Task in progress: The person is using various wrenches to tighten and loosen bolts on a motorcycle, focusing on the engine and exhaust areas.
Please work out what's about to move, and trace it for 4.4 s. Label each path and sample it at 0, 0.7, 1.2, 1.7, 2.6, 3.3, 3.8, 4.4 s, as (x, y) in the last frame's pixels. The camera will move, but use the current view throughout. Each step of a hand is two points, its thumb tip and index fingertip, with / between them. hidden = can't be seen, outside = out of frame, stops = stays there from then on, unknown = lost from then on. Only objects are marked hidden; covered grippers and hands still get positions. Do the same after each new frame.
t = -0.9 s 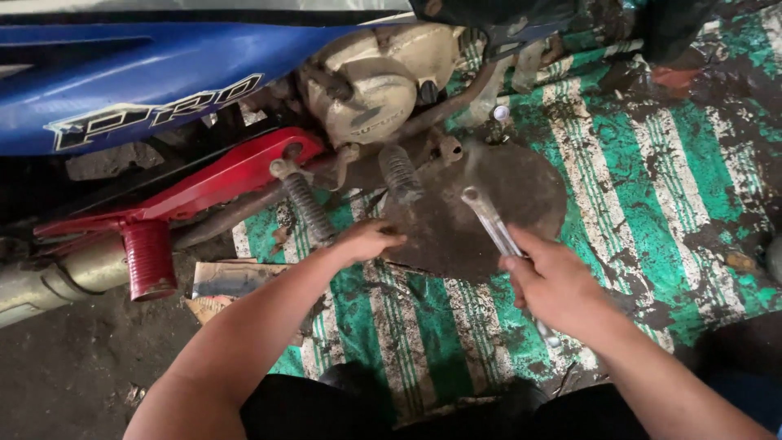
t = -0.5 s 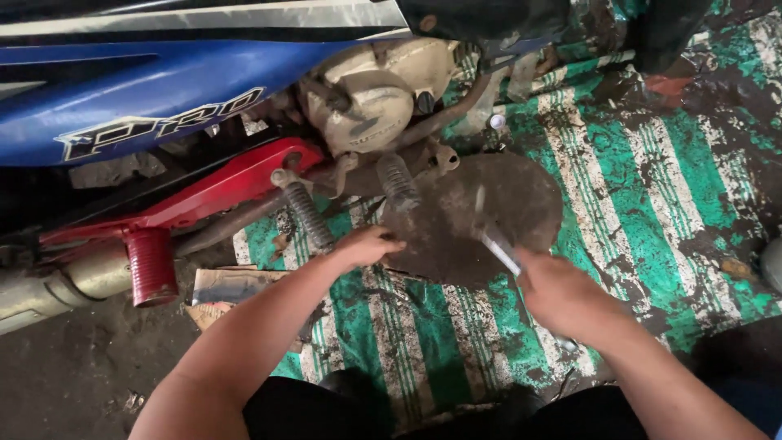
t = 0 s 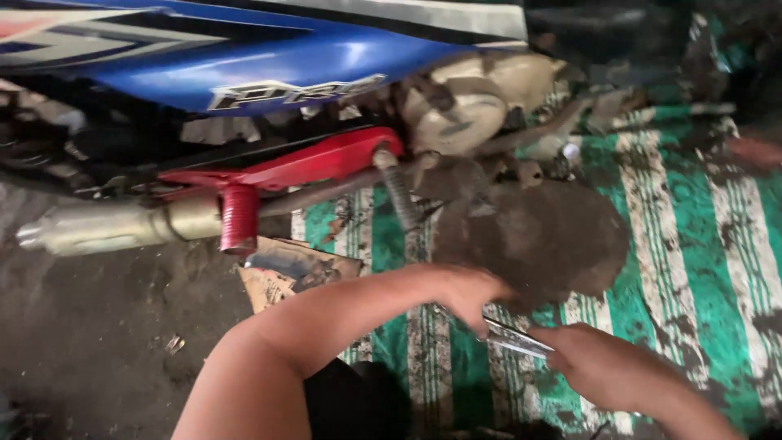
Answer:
bunch of silver wrenches: (511, 337) (521, 309) (514, 311) (510, 304) (501, 313) (503, 323) (519, 319) (537, 310)
left hand: (482, 337)/(518, 302) (521, 337)/(507, 319) (511, 331)/(501, 313) (525, 334)/(509, 318) (480, 315)/(480, 322) (498, 342)/(489, 330) (514, 336)/(509, 318) (534, 322)/(521, 318)
right hand: (549, 356)/(526, 348) (553, 337)/(533, 312) (534, 343)/(527, 308) (519, 340)/(519, 298) (510, 338)/(513, 310) (507, 357)/(514, 316) (526, 358)/(536, 330) (540, 342)/(556, 321)

